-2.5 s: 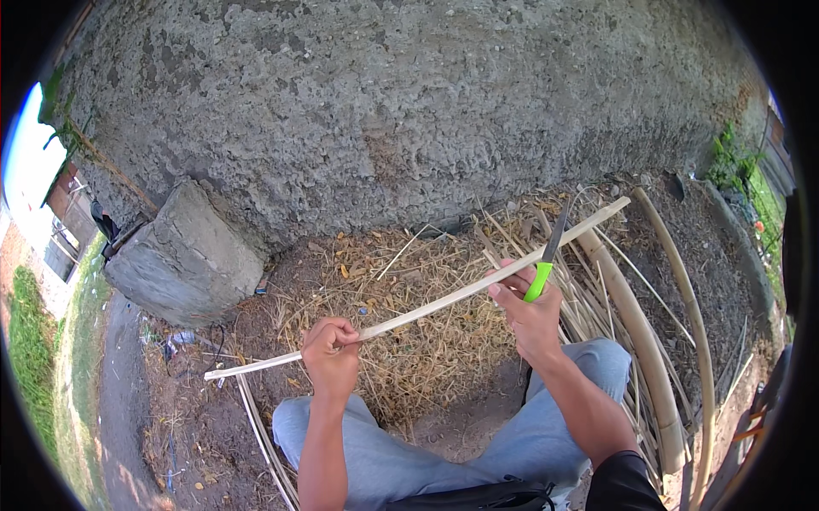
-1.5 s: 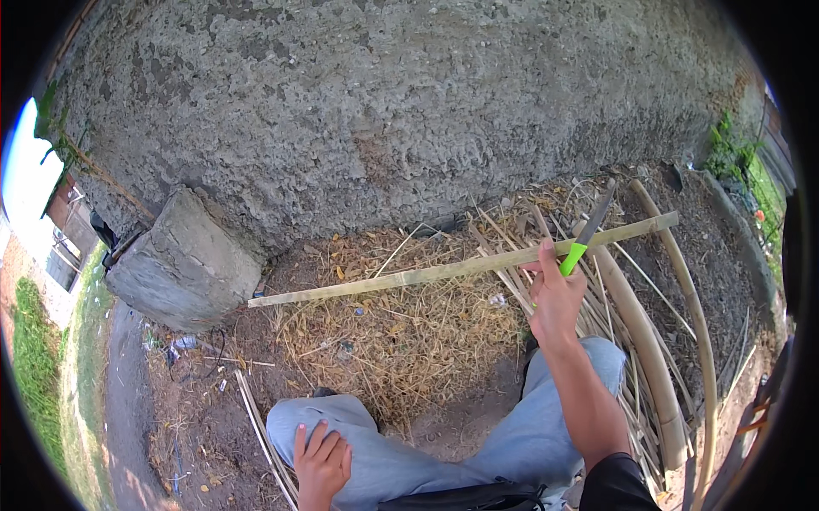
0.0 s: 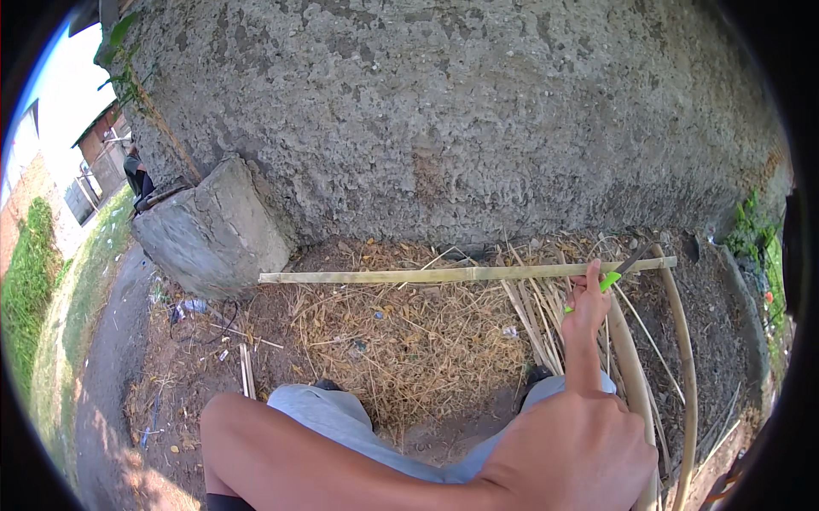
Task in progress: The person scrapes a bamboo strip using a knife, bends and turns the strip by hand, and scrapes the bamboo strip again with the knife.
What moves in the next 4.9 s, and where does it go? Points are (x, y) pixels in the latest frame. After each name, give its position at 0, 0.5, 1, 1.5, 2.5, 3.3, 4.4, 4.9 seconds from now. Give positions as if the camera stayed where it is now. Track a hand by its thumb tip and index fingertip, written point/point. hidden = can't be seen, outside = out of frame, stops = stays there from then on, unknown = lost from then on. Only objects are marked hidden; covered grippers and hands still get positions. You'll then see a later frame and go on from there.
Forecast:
knife with green handle: (616, 273) (612, 269) (537, 276) (433, 360) (454, 338) (450, 344) (454, 347) (488, 293)
greenish-yellow bamboo strip: (476, 273) (476, 278) (442, 343) (408, 329) (429, 342) (436, 334) (423, 341) (435, 346)
left hand: outside/(475, 482) (461, 328)/(454, 256) (380, 412)/(370, 411) (357, 412)/(358, 411) (374, 422)/(383, 445) (373, 438)/(376, 451) (353, 452)/(359, 465) (352, 465)/(355, 477)
right hand: (598, 260)/(586, 272) (598, 256)/(585, 275) (530, 281)/(520, 292) (438, 372)/(445, 363) (451, 360)/(458, 354) (458, 346)/(464, 346) (464, 342)/(474, 342) (475, 320)/(482, 324)

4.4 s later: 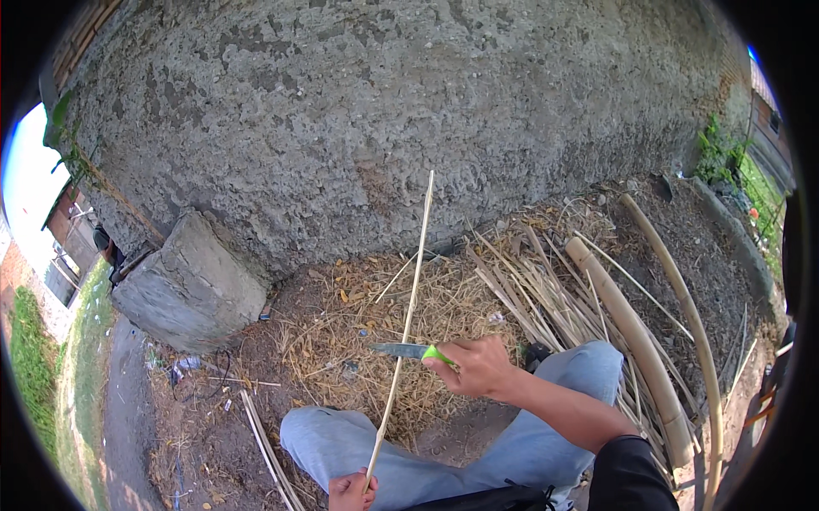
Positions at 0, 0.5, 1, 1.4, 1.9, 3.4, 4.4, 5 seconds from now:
knife with green handle: (426, 351) (449, 291) (412, 384) (414, 377) (414, 380) (439, 312) (436, 340) (438, 341)
greenish-yellow bamboo strip: (402, 351) (416, 354) (400, 344) (399, 341) (407, 342) (412, 365) (386, 339) (411, 351)
left hand: (362, 472)/(371, 484) (364, 485)/(371, 496) (365, 467)/(376, 475) (368, 463)/(380, 468) (370, 472)/(377, 478) (363, 497)/(369, 510) (380, 456)/(374, 455) (367, 448)/(353, 441)
right hand: (433, 345)/(446, 343) (441, 320)/(451, 322) (421, 390)/(431, 385) (424, 383)/(436, 379) (422, 374)/(436, 371) (446, 315)/(463, 325) (436, 360)/(451, 360) (436, 357)/(453, 350)

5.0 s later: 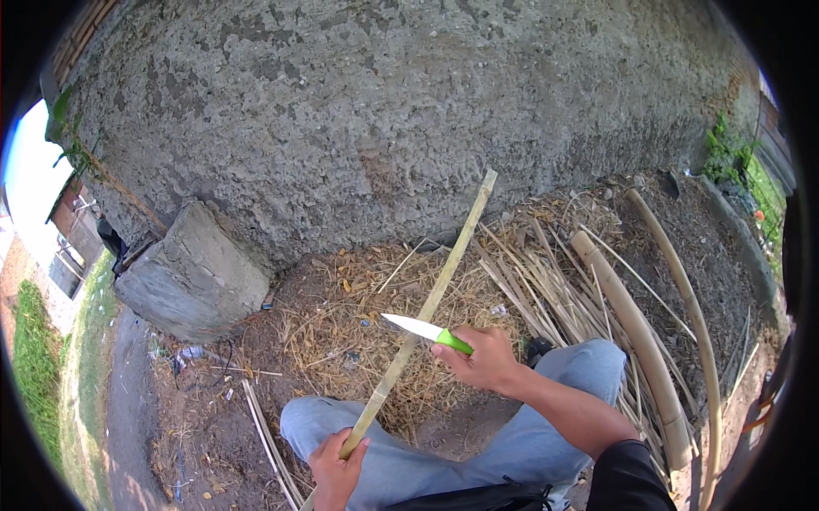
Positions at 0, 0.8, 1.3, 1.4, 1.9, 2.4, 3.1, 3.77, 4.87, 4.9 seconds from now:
knife with green handle: (438, 335) (515, 264) (525, 259) (554, 258) (666, 332) (599, 437) (612, 408) (615, 403) (766, 351) (764, 348)
greenish-yellow bamboo strip: (409, 345) (370, 329) (249, 438) (258, 451) stops
left hand: (365, 442)/(351, 434) (326, 447)/(314, 435) (279, 510)/outside outside outside (280, 479)/(297, 485) (301, 461)/(294, 448) (305, 465)/(298, 453) (309, 449)/(302, 442) (313, 443)/(305, 435)
right hand: (436, 352)/(453, 345) (496, 275)/(501, 287) (510, 268)/(512, 282) (533, 261)/(533, 272) (652, 329)/(646, 338) (596, 442)/(601, 453) (607, 417)/(614, 416) (612, 409)/(615, 403) (776, 325)/(781, 303) (773, 323)/(777, 298)

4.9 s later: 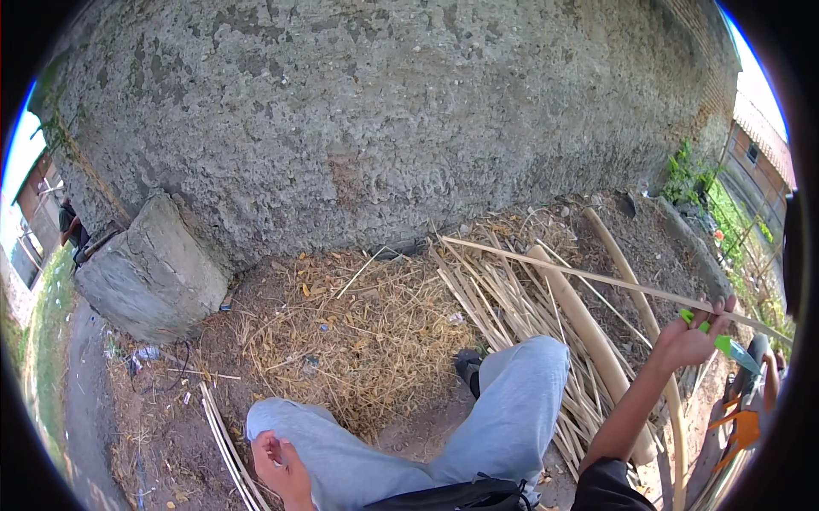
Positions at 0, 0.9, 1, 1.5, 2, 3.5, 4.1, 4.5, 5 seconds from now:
knife with green handle: (722, 342) (568, 275) (570, 278) (566, 284) (562, 285) stops
pale bamboo strip with dark back: (627, 284) (454, 274) (454, 277) (452, 290) (446, 290) (454, 284) (450, 286) (453, 281) (467, 279)
left hand: (284, 443)/(275, 435) (311, 297)/(318, 295) (312, 297)/(319, 296) (323, 309)/(328, 308) (310, 319)/(316, 316) (264, 295)/(272, 294) (265, 297)/(272, 295) (339, 321)/(337, 324) (321, 314)/(305, 300)
right hand: (729, 321)/(733, 300) (562, 259)/(555, 248) (562, 260)/(555, 249) (556, 266)/(547, 264) (551, 265)/(544, 263) (556, 269)/(549, 268) stops

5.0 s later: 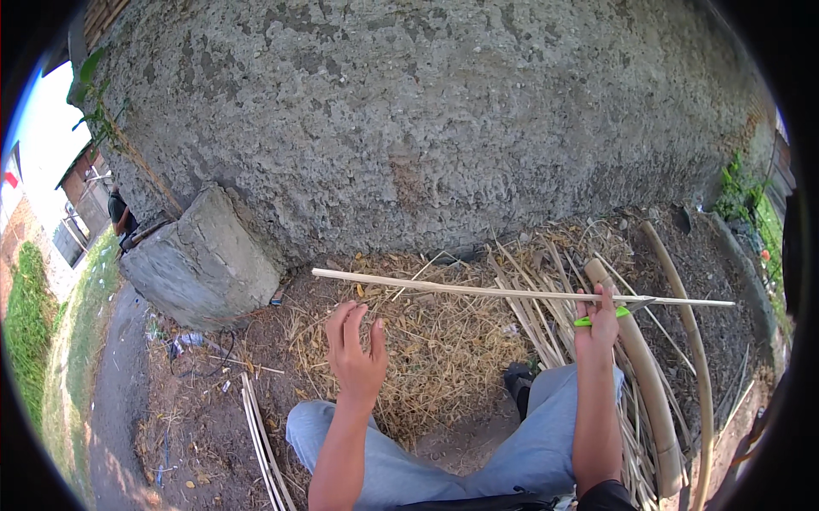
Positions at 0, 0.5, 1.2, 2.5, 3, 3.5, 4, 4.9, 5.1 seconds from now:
knife with green handle: (622, 312) (607, 311) (599, 311) (596, 302) (594, 301) (555, 295) (555, 294) (542, 291) (538, 298)
pale bamboo strip with dark back: (527, 294) (511, 310) (511, 317) (515, 313) (509, 318) (497, 312) (501, 308) (466, 348) (465, 354)
left hand: (378, 322)/(363, 307) (434, 335)/(416, 321) (427, 337)/(419, 328) (417, 345)/(412, 331) (430, 349)/(425, 329) (420, 348)/(421, 335) (421, 348)/(418, 339) (324, 464)/(323, 455) (329, 478)/(320, 467)
right hand: (611, 288)/(605, 290) (595, 285)/(590, 293) (585, 287)/(581, 296) (578, 290)/(571, 284) (575, 290)/(567, 283) (535, 296)/(528, 291) (529, 297)/(523, 295) (520, 290)/(511, 294) (512, 297)/(508, 306)

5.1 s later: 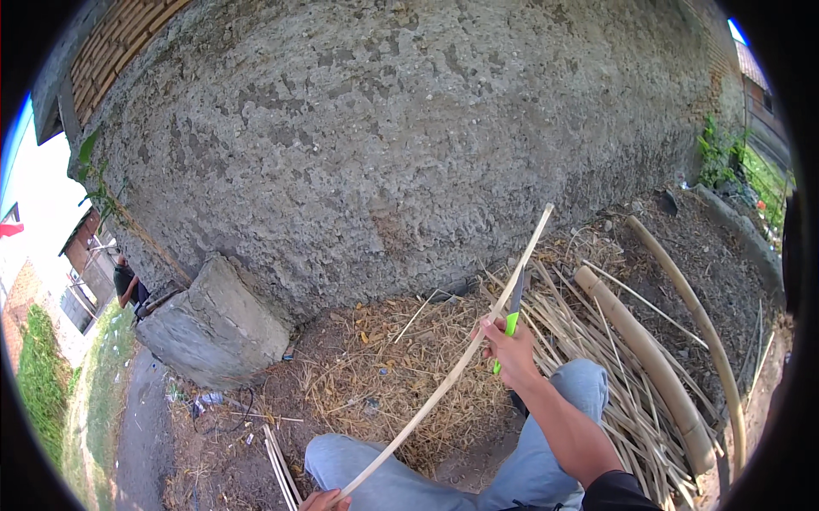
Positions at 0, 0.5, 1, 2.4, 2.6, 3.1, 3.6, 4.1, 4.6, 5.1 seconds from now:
knife with green handle: (512, 318) (507, 329) (451, 366) (419, 414) (410, 406) (420, 392) (428, 383) (418, 405) (434, 349) (442, 338)
pale bamboo strip with dark back: (450, 378) (456, 376) (431, 372) (417, 379) (408, 370) (408, 368) (415, 373) (410, 381) (409, 407) (409, 426)
left hand: (345, 501)/(337, 492) (401, 475)/(387, 455) (382, 488)/(380, 484) (389, 494)/(395, 500) (383, 491)/(390, 497) (379, 497)/(384, 504) (378, 497)/(385, 506) (371, 506)/outside outside outside
right hand: (487, 322)/(485, 330) (480, 332)/(479, 338) (450, 379)/(453, 354) (422, 423)/(434, 413) (414, 417)/(426, 406) (422, 406)/(433, 395) (427, 405)/(438, 395) (428, 399)/(437, 391) (440, 355)/(452, 354) (445, 342)/(457, 346)

